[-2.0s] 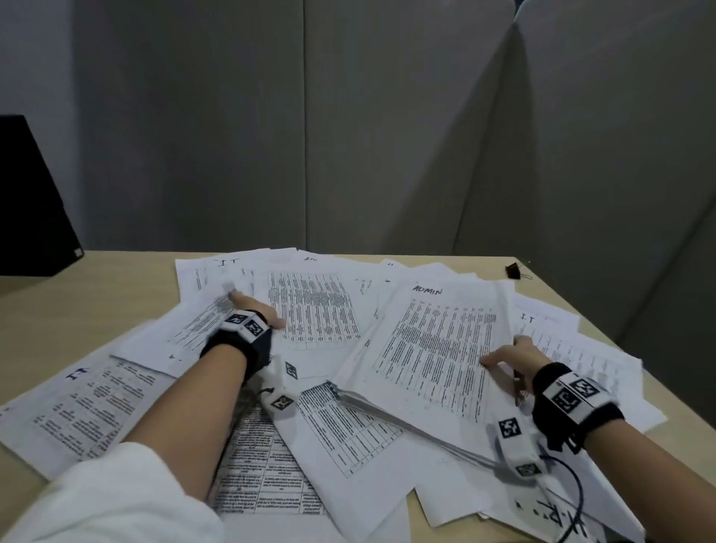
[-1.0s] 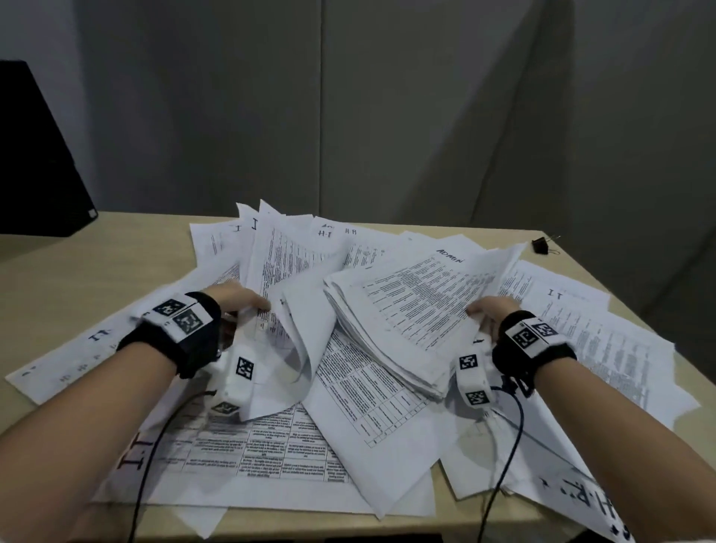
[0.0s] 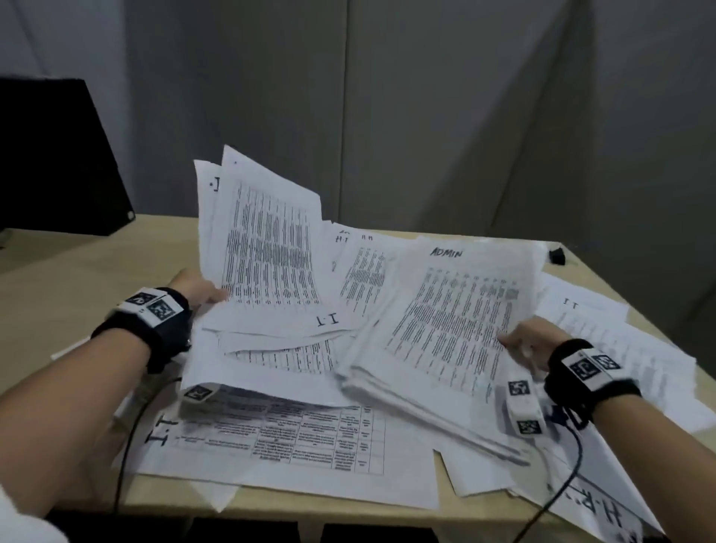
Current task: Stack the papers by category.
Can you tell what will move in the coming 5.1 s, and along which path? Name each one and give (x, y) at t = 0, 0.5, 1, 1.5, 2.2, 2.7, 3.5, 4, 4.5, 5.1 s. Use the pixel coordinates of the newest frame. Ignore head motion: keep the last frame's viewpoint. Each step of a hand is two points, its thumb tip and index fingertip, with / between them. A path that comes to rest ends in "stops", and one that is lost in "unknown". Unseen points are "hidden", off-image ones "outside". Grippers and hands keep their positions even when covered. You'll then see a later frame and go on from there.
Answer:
thick stack of printed papers: (450, 330) (412, 343) (436, 319) (430, 322) (426, 325) (453, 313) (396, 113) (355, 210) stops
bunch of sheets marked I.T: (268, 263) (289, 291) (292, 280) (309, 275) (246, 132) (389, 290) hidden hidden hidden hidden
left hand: (227, 296)/(207, 296) (259, 295)/(243, 285) (255, 285)/(247, 274) (288, 282)/(261, 271) (228, 178)/(210, 172) (347, 307)/(348, 295) (344, 123)/(319, 107) (302, 143)/(289, 121) (304, 85)/(272, 38) (297, 135)/(273, 143)
right hand: (505, 344)/(514, 349) (464, 323)/(459, 316) (490, 317)/(498, 311) (476, 317)/(486, 311) (471, 317)/(474, 318) (450, 294)/(445, 305) (435, 162)/(451, 138) (433, 153)/(425, 157) (461, 132)/(443, 152) (393, 208)/(409, 199)

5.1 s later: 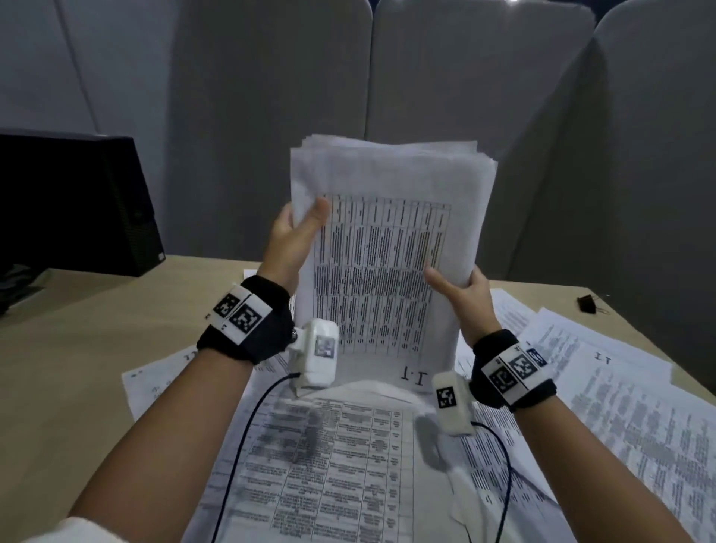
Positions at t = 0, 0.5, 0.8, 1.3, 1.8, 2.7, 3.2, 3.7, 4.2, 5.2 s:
thick stack of printed papers: (383, 269) (373, 266) (439, 218) (476, 398) (440, 381) (406, 394) (402, 360) (399, 356) (398, 361) (401, 363)
bunch of table sheets marked I.T: (324, 470) (324, 470) (324, 470) (324, 470) (205, 457) (249, 410) (251, 374) (245, 369) (277, 354) (218, 245)
left hand: (330, 197)/(304, 201) (336, 314)/(331, 292) (296, 382)/(300, 343) (305, 419)/(299, 382) (185, 377)/(181, 372) (227, 384)/(211, 392) (222, 350)/(199, 353) (209, 365)/(191, 365) (289, 357)/(273, 341) (170, 251)/(149, 242)
right hand: (422, 265)/(436, 253) (402, 294)/(412, 275) (457, 248)/(472, 253) (511, 397)/(523, 396) (481, 365)/(488, 373) (448, 377)/(455, 386) (441, 351)/(445, 355) (435, 350)/(441, 358) (439, 358)/(442, 364) (442, 354)/(444, 353)

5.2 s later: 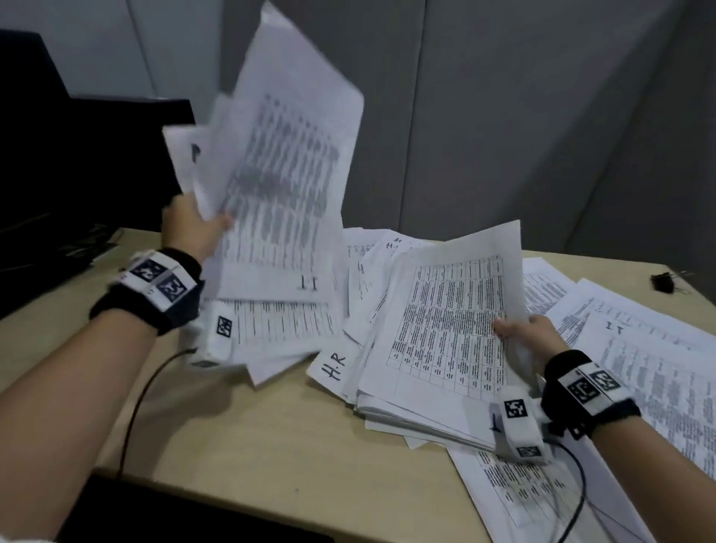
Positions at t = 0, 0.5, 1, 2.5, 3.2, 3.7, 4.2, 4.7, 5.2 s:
thick stack of printed papers: (447, 330) (496, 335) (447, 305) (501, 202) (663, 441) (707, 408) (624, 389) (579, 361) (584, 364)
bunch of table sheets marked I.T: (280, 196) (403, 264) (442, 288) hidden hidden hidden hidden hidden hidden
bunch of sheets marked H.R: hidden hidden hidden (483, 429) (500, 423) (500, 406) (457, 336) (439, 330) (420, 320)
left hand: (229, 208)/(209, 199) (359, 276)/(351, 249) (409, 278)/(380, 267) (434, 184)/(429, 177) (431, 361)/(409, 345) (423, 339)/(420, 324) (412, 302)/(372, 274) (405, 306)/(390, 297) (385, 297)/(359, 287)
right hand: (493, 324)/(495, 322) (518, 298)/(484, 311) (496, 328)/(494, 304) (547, 212)/(559, 209) outside outside (691, 400)/(697, 395) (641, 361)/(648, 355) (647, 362)/(650, 359)

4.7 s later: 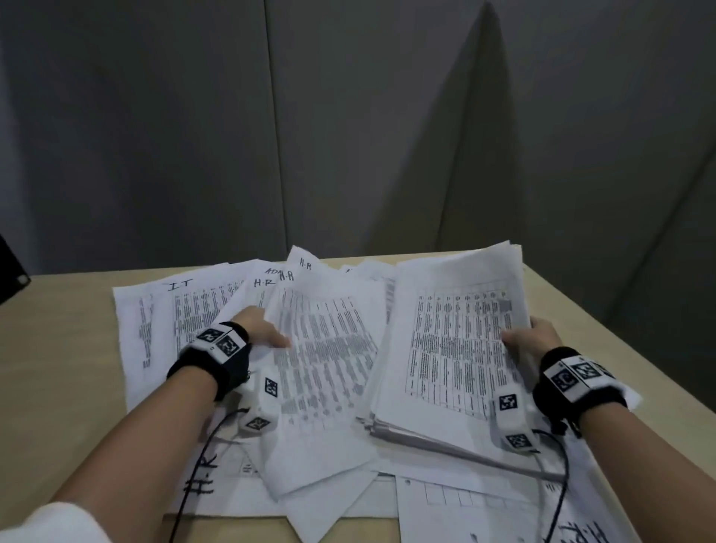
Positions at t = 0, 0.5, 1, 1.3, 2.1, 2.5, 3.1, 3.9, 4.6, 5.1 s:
thick stack of printed papers: (456, 353) (461, 354) (457, 383) (423, 353) (441, 342) (444, 337) (408, 343) (441, 321) (354, 354) (327, 372)
bunch of sheets marked H.R: (322, 364) (301, 357) (355, 307) (418, 336) hidden hidden hidden hidden hidden hidden
bunch of sheets marked IT: hidden hidden hidden (302, 313) (326, 281) (311, 282) (237, 389) (184, 389) (165, 367) (177, 340)
left hand: (287, 342)/(270, 334) (263, 337)/(233, 331) (302, 298)/(303, 302) (370, 305)/(346, 311) (341, 322)/(327, 322) (293, 300)/(256, 301) (172, 394)/(153, 395) (104, 427)/(89, 427) (176, 434)/(164, 395) (170, 390)/(145, 390)
right hand: (500, 341)/(504, 334) (504, 341)/(506, 337) (487, 339)/(481, 345) (481, 324)/(468, 341) (478, 339)/(483, 332) (487, 343)/(481, 328) (449, 332)/(452, 330) (470, 339)/(482, 341) (400, 344)/(401, 342) (375, 349)/(375, 348)

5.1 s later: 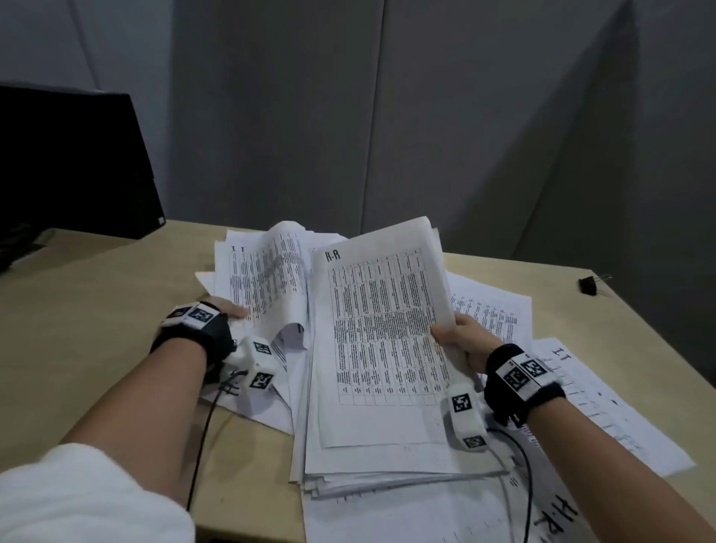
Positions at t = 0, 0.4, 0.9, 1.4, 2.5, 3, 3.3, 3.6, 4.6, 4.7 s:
thick stack of printed papers: (383, 341) (447, 286) (475, 359) (440, 335) (489, 193) (453, 234) (457, 232) (450, 231) (506, 391) (498, 383)
bunch of sheets marked IT: (266, 286) (272, 233) (396, 232) (433, 299) hidden hidden hidden hidden hidden hidden
bunch of H.R and Admin sheets: hidden hidden hidden (347, 392) (347, 392) (347, 392) (347, 392) (347, 392) (358, 320) (360, 329)
left hand: (255, 324)/(235, 321) (234, 270)/(220, 264) (346, 276)/(337, 249) (400, 314)/(371, 296) (430, 64)/(404, 72) (411, 192)/(385, 175) (425, 162)/(389, 145) (377, 279)/(378, 260) (333, 299)/(320, 294) (335, 301)/(325, 302)
right hand: (431, 332)/(432, 330) (497, 299)/(496, 295) (495, 333)/(481, 339) (481, 352)/(482, 321) (562, 180)/(568, 159) (519, 221)/(537, 203) (495, 253)/(524, 230) (490, 249)/(498, 250) (551, 384)/(567, 388) (536, 377)/(551, 385)

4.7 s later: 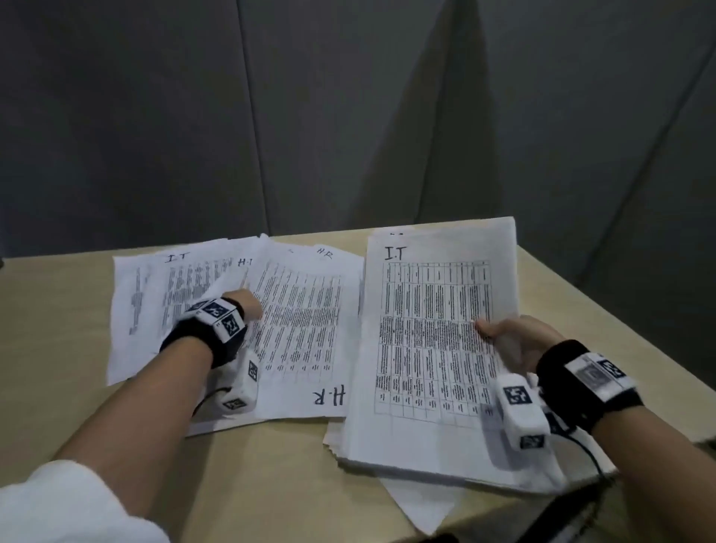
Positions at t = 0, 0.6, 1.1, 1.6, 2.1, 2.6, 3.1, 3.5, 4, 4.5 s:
thick stack of printed papers: (434, 341) (452, 299) (411, 326) (415, 331) (385, 330) (372, 333) (383, 400) (360, 345) (325, 348) (340, 255)
bunch of H.R and Admin sheets: (293, 330) (262, 331) (278, 334) (215, 325) (241, 316) (214, 282) (312, 275) (350, 341) hidden hidden
left hand: (258, 306)/(247, 310) (228, 335)/(194, 324) (273, 350)/(238, 348) (177, 346)/(138, 337) (214, 344)/(198, 339) (173, 311)/(145, 307) (263, 289)/(267, 282) (316, 316)/(285, 338) (214, 358)/(190, 346) (225, 257)/(230, 245)
right hand: (463, 327)/(476, 329) (493, 289)/(480, 279) (445, 307)/(451, 304) (458, 300)/(466, 308) (433, 301)/(433, 309) (416, 298)/(428, 313) (433, 273)/(419, 299) (398, 321)/(410, 325) (370, 330)/(378, 323) (413, 263)/(415, 251)

